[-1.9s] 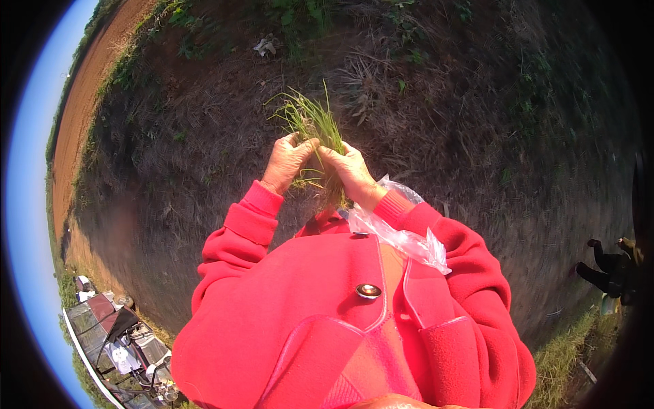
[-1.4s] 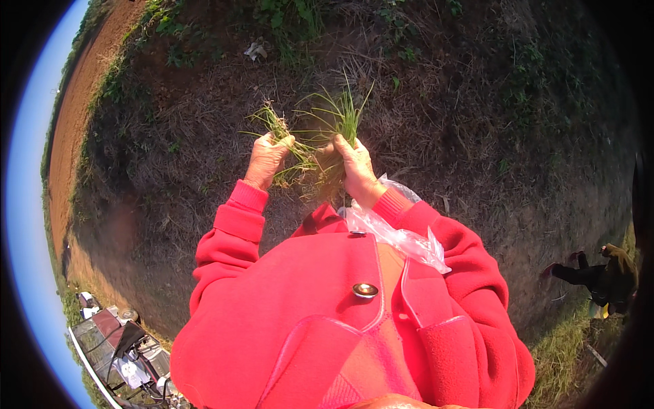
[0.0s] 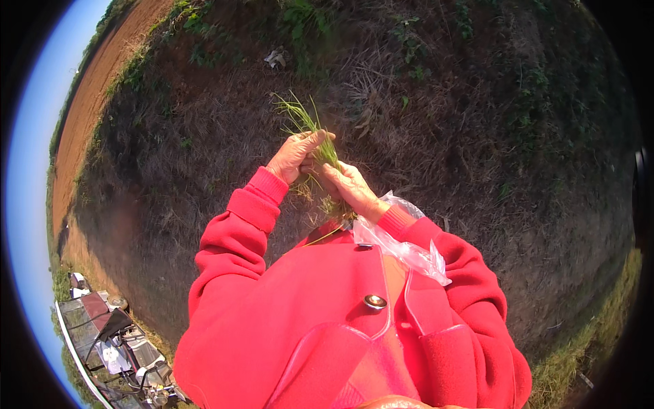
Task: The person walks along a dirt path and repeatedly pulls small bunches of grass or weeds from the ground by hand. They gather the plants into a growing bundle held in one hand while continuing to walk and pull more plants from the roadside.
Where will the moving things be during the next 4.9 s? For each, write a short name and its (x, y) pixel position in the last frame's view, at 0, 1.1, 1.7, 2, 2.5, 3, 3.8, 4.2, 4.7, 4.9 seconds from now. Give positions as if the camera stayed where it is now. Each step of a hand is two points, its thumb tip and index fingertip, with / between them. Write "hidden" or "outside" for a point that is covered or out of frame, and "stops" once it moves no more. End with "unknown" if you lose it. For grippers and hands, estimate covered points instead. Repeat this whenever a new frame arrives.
bundle of thin green grass: (323, 151) (251, 111) (302, 98) (289, 94) (292, 115) (271, 110) (229, 121) (317, 146) (367, 146) (340, 138)
clear plastic bag: (401, 245) (387, 241) (399, 241) (402, 237) (406, 242) (410, 246) (403, 245) (402, 254) (403, 258) (399, 259)
left hand: (323, 131)/(330, 140) (268, 98)/(267, 112) (303, 58)/(305, 73) (283, 59)/(287, 75) (285, 81)/(293, 98) (228, 70)/(239, 78) (219, 92)/(228, 104) (321, 122)/(324, 137) (310, 121)/(317, 130) (327, 129)/(332, 136)
right hand: (328, 165)/(323, 171) (319, 158)/(317, 147) (327, 164)/(316, 163) (334, 153)/(323, 147) (343, 152)/(336, 149) (344, 160)/(340, 161) (318, 185)/(329, 153) (315, 184)/(311, 165) (358, 156)/(349, 155) (342, 165)/(331, 161)

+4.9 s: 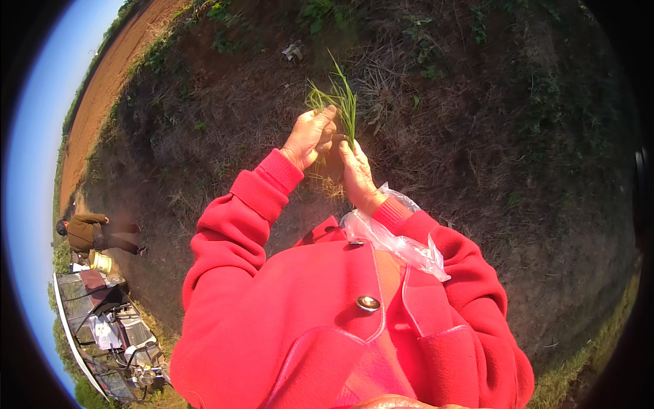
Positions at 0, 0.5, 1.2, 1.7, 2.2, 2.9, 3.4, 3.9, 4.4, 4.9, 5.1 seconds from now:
bundle of thin green grass: (342, 118) (347, 142) (335, 133) (323, 117) (363, 121) (453, 160) (359, 69) (284, 4) (328, 54) (339, 70) (343, 73)
clear plastic bag: (393, 242) (399, 245) (394, 233) (389, 233) (406, 233) (452, 224) (375, 131) (266, 142) (366, 94) stops
left hand: (330, 107)/(335, 115) (314, 116)/(321, 122) (339, 148)/(347, 156) (332, 127)/(338, 129) (376, 143)/(379, 147) (456, 182)/(459, 182) (377, 87)/(380, 86) (297, 10)/(300, 13) (335, 53)/(338, 54) (343, 66)/(345, 68) (345, 70)/(348, 71)
right hand: (343, 143)/(333, 140) (348, 153)/(344, 157) (337, 141)/(336, 149) (354, 126)/(343, 132) (388, 132)/(378, 135) (422, 137)/(413, 140) (397, 105)/(384, 93) (284, 105)/(281, 118) outside outside outside

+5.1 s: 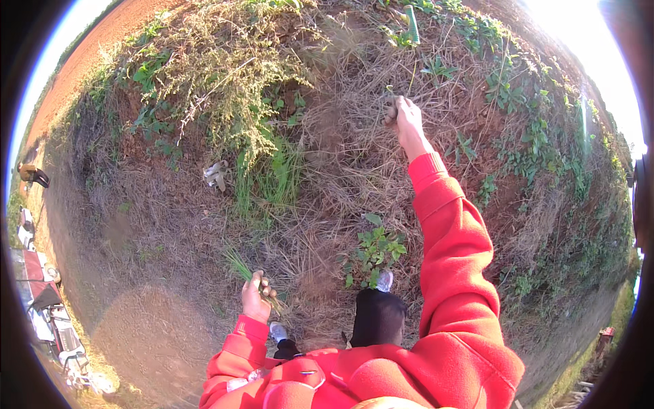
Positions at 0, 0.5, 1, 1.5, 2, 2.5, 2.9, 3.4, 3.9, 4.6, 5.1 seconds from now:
bundle of thin green grass: (251, 278) (253, 281) (256, 283) (257, 284) (252, 288) (252, 291) (256, 297) (254, 301) (252, 300) (252, 304) (246, 311)
small bunch of green grass: (411, 86) (357, 79) (401, 73) (364, 150) (369, 116) (293, 154) (294, 164) (284, 154) (277, 205) (282, 168) (244, 190)
left hand: (256, 273)/(260, 274) (256, 276)/(261, 276) (260, 278)/(265, 278) (263, 283)/(267, 283) (259, 285)/(263, 284) (260, 290)/(265, 289) (264, 295)/(268, 295) (261, 299)/(266, 299) (260, 300)/(264, 300) (259, 304)/(263, 303) (253, 311)/(258, 310)
right hand: (398, 94)/(389, 98) (368, 90)/(369, 80) (400, 82)/(392, 88) (376, 151)/(374, 147) (367, 126)/(370, 131) (297, 156)/(304, 153) (309, 163)/(299, 158) (297, 158)/(299, 154) (297, 199)/(291, 195) (287, 187)/(290, 184) (255, 186)/(245, 181)

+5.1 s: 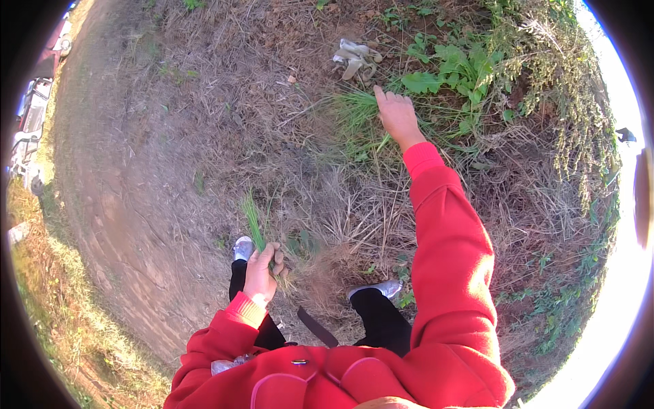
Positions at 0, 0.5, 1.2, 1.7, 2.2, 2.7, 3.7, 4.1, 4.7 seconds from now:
bundle of thin green grass: (260, 239) (248, 238) (242, 205) (388, 321) (421, 305) (373, 244) (329, 333) (317, 335) (281, 267)
small bunch of green grass: (368, 100) (372, 95) (409, 230) hidden hidden hidden hidden hidden hidden
left hand: (270, 246)/(276, 248) (259, 247)/(266, 248) (261, 237)/(294, 224) (390, 373)/(406, 305) (396, 342)/(382, 324) (392, 384)/(381, 375) (350, 343)/(351, 315) (352, 332)/(327, 335) (316, 258)/(326, 270)
right hand: (384, 110)/(381, 94) (375, 111)/(379, 111) (393, 263)/(389, 266) (353, 366)/(337, 349) (353, 320)/(388, 287) (374, 299)/(387, 284) (366, 365)/(330, 358) (345, 382)/(343, 328) (353, 351)/(327, 330)

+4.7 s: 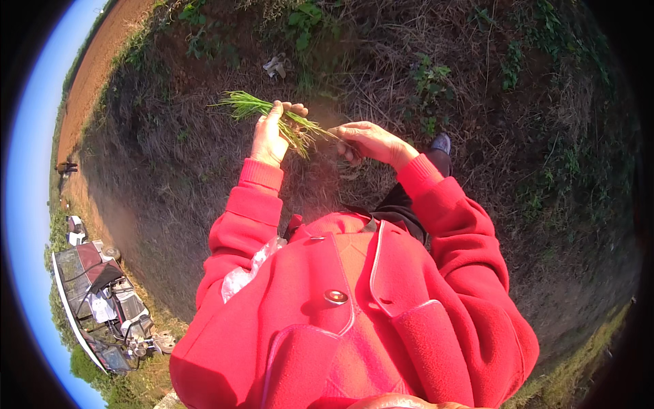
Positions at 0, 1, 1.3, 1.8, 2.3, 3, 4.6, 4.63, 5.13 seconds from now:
bundle of thin green grass: (274, 115) (307, 107) (316, 107) (324, 109) (340, 110) (333, 108) (459, 234) (459, 232) (485, 259)
narrow digging tool with green handle: outside outside outside outside outside (447, 4) (465, 321) (466, 320) (482, 328)
left hand: (277, 102)/(288, 105) (322, 111)/(326, 116) (331, 115)/(334, 122) (333, 106)/(337, 109) (351, 110)/(355, 113) (340, 106)/(344, 107) (457, 250)/(452, 242) (459, 248)/(454, 240) (478, 271)/(477, 258)
right hand: (342, 128)/(330, 135) (339, 115)/(334, 119) (352, 100)/(347, 105) outside outside (451, 23)/(450, 17) (460, 334)/(467, 323) (461, 335)/(467, 325) (472, 339)/(479, 328)

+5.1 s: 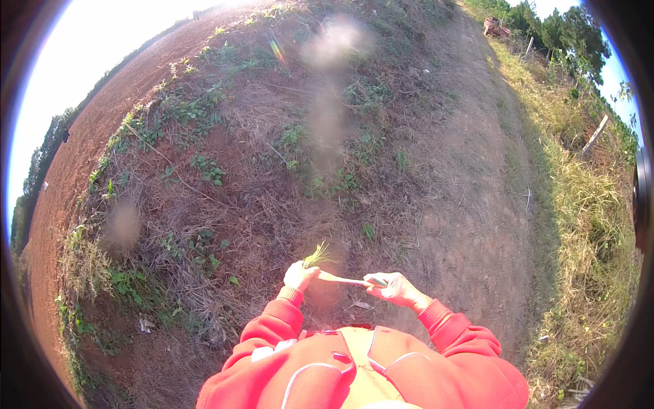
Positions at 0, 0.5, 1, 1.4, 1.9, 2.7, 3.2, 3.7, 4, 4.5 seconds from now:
bundle of thin green grass: (313, 260) (340, 231) (383, 193) (406, 187) (411, 147) (446, 119) (436, 105) (456, 95) (462, 94) (468, 86)
narrow digging tool with green handle: (353, 281) (386, 249) (445, 209) (453, 195) (455, 154) (479, 122) (471, 102) (487, 96) stops
left hand: (319, 270)/(312, 266) (347, 236)/(341, 239) (400, 200)/(399, 201) (417, 192)/(415, 195) (427, 152)/(426, 155) (455, 120)/(455, 124) (449, 106)/(449, 110) (466, 97)/(466, 100) (472, 95)/(471, 98) (471, 87)/(471, 89)
right hand: (370, 292)/(366, 280) (407, 265)/(404, 255) (457, 229)/(454, 222) (465, 215)/(461, 215) (466, 171)/(464, 171) (486, 136)/(484, 136) (479, 116)/(476, 116) (493, 108)/(490, 109) (496, 106)/(494, 108) (494, 102)/(493, 103)

